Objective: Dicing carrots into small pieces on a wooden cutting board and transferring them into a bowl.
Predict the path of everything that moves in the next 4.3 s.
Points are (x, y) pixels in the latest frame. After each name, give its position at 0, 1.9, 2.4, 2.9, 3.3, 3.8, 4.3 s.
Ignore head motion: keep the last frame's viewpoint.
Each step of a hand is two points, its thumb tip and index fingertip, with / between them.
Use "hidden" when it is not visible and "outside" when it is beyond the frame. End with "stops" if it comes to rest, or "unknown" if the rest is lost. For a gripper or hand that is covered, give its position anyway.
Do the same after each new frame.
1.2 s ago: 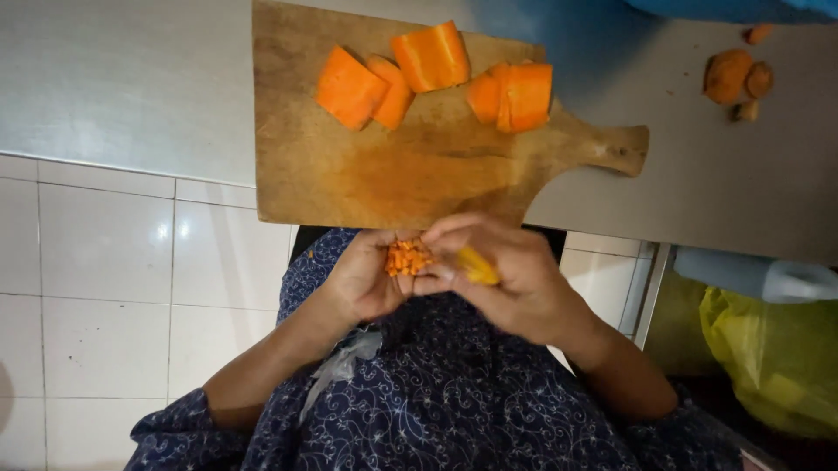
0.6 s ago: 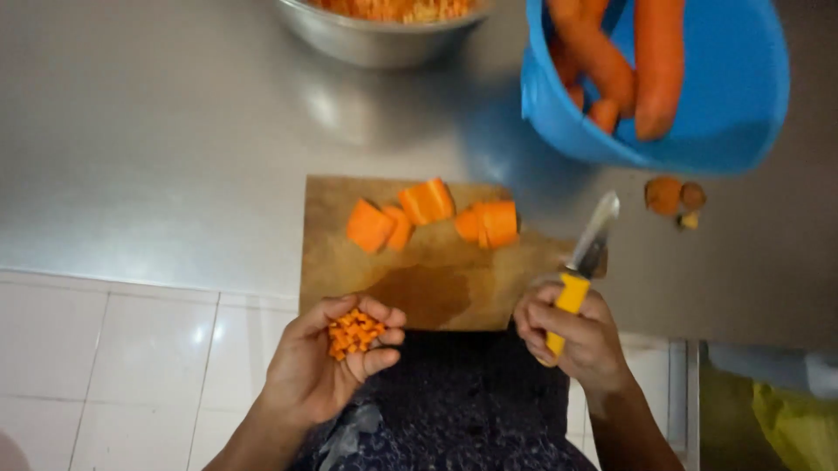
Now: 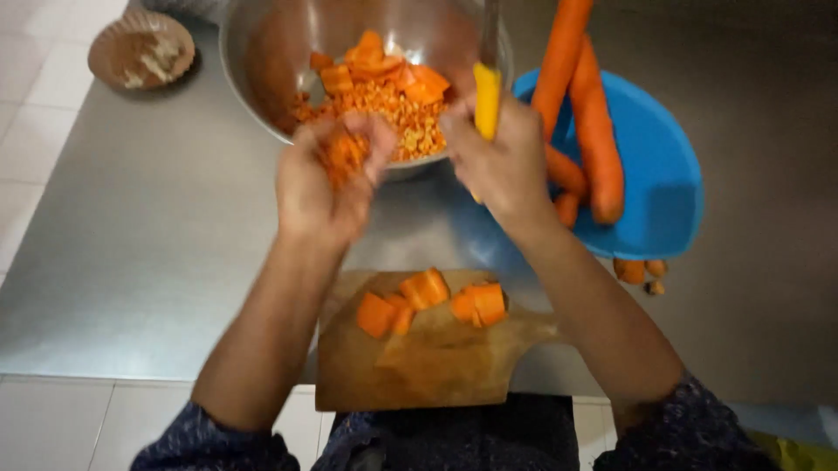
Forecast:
yellow-handled knife: (488, 72) hidden hidden hidden (694, 352) (675, 328) (680, 328)
large steel bowl: (364, 65) (336, 57) (338, 88) stops
left hand: (335, 120)/(347, 117) (345, 144)/(324, 147) (364, 242)/(377, 223) (399, 286)/(407, 257) (440, 327)/(430, 265) (465, 294)/(462, 293) (439, 308)/(427, 257)

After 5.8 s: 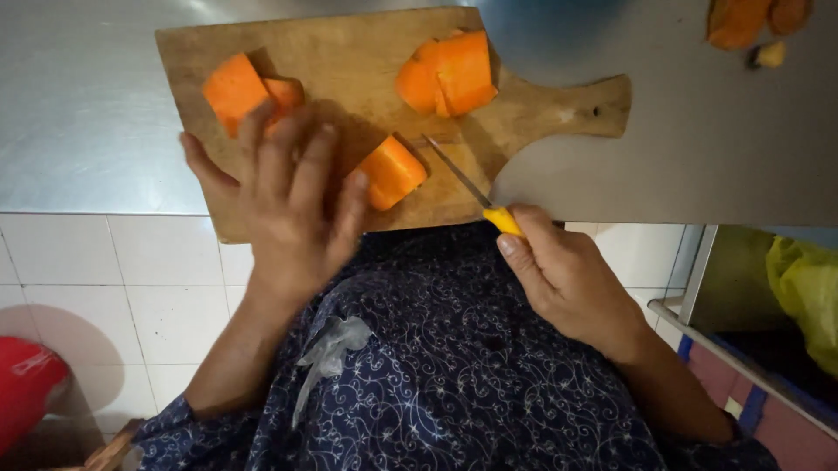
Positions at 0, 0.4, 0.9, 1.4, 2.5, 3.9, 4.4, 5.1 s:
yellow-handled knife: (487, 209) (464, 212) (442, 211) (443, 213) (452, 218) (445, 224) (441, 218) (437, 215)
rectangular carrot slab: (390, 173) (390, 169) (386, 172) (382, 169) (386, 175) (373, 178) (371, 184) (362, 190)
left hand: (362, 168)/(340, 136) (405, 187)/(396, 168) (397, 184)/(385, 164) (400, 184)/(384, 159) (398, 186)/(387, 163) (380, 197)/(372, 179) (372, 200)/(365, 182) (361, 199)/(353, 185)
right hand: (504, 247)/(502, 232) (468, 251)/(489, 245) (450, 238)/(475, 228) (445, 238)/(470, 238) (447, 240)/(478, 235) (440, 253)/(475, 246) (433, 244)/(465, 242) (430, 241)/(464, 232)

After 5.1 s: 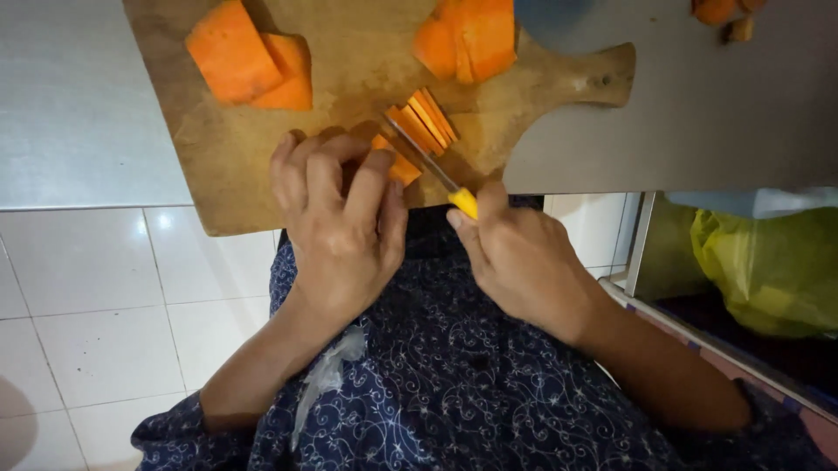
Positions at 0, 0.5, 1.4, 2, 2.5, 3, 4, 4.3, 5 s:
yellow-handled knife: (454, 192) (441, 200) (437, 193) (441, 217) (455, 196) (498, 200) (495, 184) stops
bunch of carrot sticks: hidden hidden hidden hidden (405, 146) (426, 143) (434, 156) (431, 160) (438, 155)
left hand: (392, 171)/(384, 155) (394, 174)/(384, 163) (395, 172)/(380, 169) (391, 173)/(372, 178) (384, 184)/(379, 129) (424, 169)/(432, 120) (422, 154)/(411, 94) (416, 195)/(412, 120) (387, 90)/(397, 58)
right hand: (451, 219)/(480, 209) (442, 227)/(472, 226) (441, 217)/(471, 192) (443, 244)/(475, 243) (458, 228)/(479, 225) (501, 231)/(520, 226) (493, 208)/(516, 213) stops

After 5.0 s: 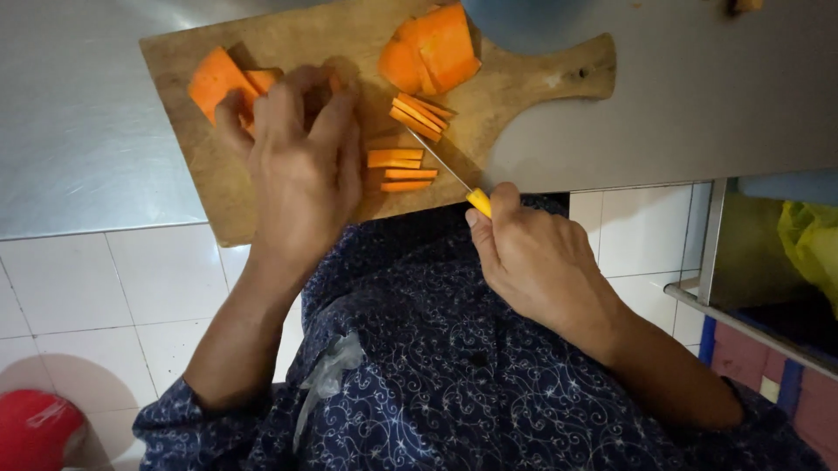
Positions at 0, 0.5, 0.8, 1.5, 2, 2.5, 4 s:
yellow-handled knife: (471, 194) (460, 196) (460, 202) (457, 205) (457, 218) (459, 216) (446, 217)
bunch of carrot sticks: (401, 169) (390, 173) (385, 175) (377, 176) (379, 175) (380, 173) (376, 179)
left hand: (347, 115)/(351, 88) (399, 175)/(367, 167) (389, 195)/(357, 173) (388, 204)/(345, 167) (379, 186)/(364, 174) stops
right hand: (471, 218)/(496, 222) (458, 222)/(482, 216) (459, 225)/(485, 230) (457, 232)/(483, 233) (456, 249)/(481, 248) (453, 242)/(485, 241) (443, 243)/(476, 241)

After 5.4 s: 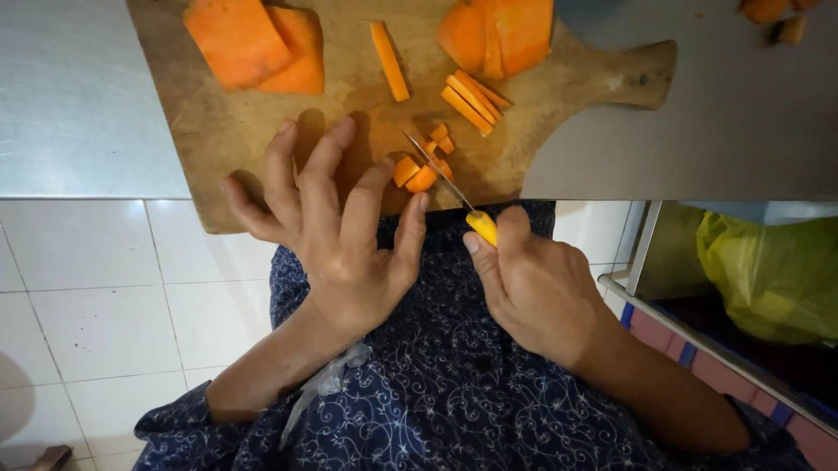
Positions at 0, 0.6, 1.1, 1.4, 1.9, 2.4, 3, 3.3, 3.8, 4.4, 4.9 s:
yellow-handled knife: (474, 213) (471, 217) (463, 225) (463, 230) (481, 192) (522, 196) (551, 200) (550, 202) (539, 210) (460, 217) (496, 192)
pair of carrot sticks: (469, 107) (469, 107) (469, 107) (469, 107) (469, 107) (469, 107) (480, 109) (477, 95) (446, 91) (437, 68) (424, 128)
small pile of carrot cubes: hidden hidden hidden hidden (425, 145) (421, 150) (421, 150) (421, 150) (421, 150) (425, 149) (461, 116)
left hand: (420, 187)/(388, 177) (422, 191)/(386, 177) (417, 183)/(388, 178) (417, 180)/(389, 172) (410, 149)/(392, 133) (398, 72)/(387, 64) (480, 88)/(477, 86) (476, 85)/(447, 92) (435, 95)/(423, 66) (425, 76)/(405, 44) (399, 120)/(375, 125)
right hand: (471, 247)/(498, 245) (468, 252)/(497, 252) (462, 260)/(493, 253) (460, 258)/(496, 254) (479, 222)/(497, 221) (520, 225)/(532, 218) (546, 230)/(558, 227) (545, 235)/(559, 234) (534, 246)/(550, 245) (467, 247)/(483, 241) (500, 219)/(511, 214)

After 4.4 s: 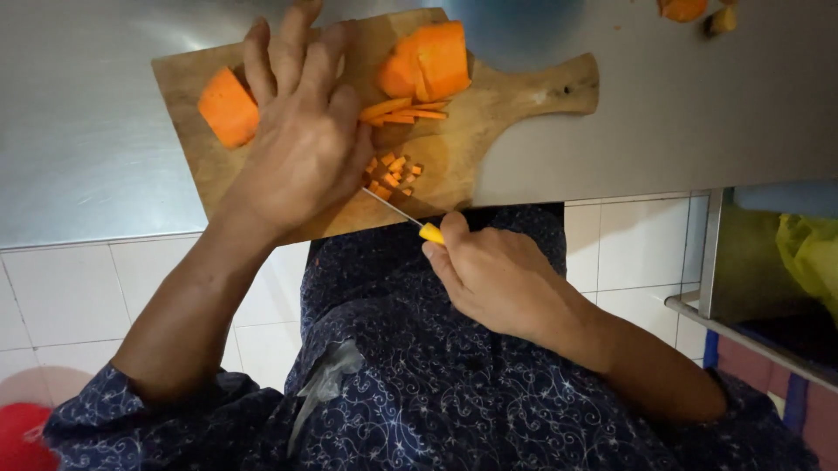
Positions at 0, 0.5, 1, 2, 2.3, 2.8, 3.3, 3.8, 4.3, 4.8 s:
yellow-handled knife: (423, 228) (452, 203) (440, 205) (431, 217) (430, 226) (426, 222) (420, 224) (409, 221) (406, 223) (404, 231)
pair of carrot sticks: (382, 111) (371, 156) (360, 169) (349, 185) (346, 186) (346, 186) (340, 187) (337, 191) (336, 193) (321, 202)
small pile of carrot cubes: (392, 175) (414, 145) stops
left hand: (362, 118)/(344, 98) (335, 151)/(321, 157) (360, 177)/(328, 169) (337, 195)/(326, 198) (336, 197)/(325, 211) (337, 195)/(320, 216) (334, 195)/(317, 215) (332, 196)/(318, 214) (333, 195)/(319, 212) (327, 208)/(306, 197)
right hand: (428, 251)/(450, 248) (454, 225)/(473, 221) (440, 230)/(466, 228) (427, 242)/(456, 243) (429, 256)/(458, 254) (423, 247)/(455, 244) (415, 252)/(450, 249) (402, 246)/(437, 242) (402, 247)/(437, 246) (399, 258)/(435, 253)

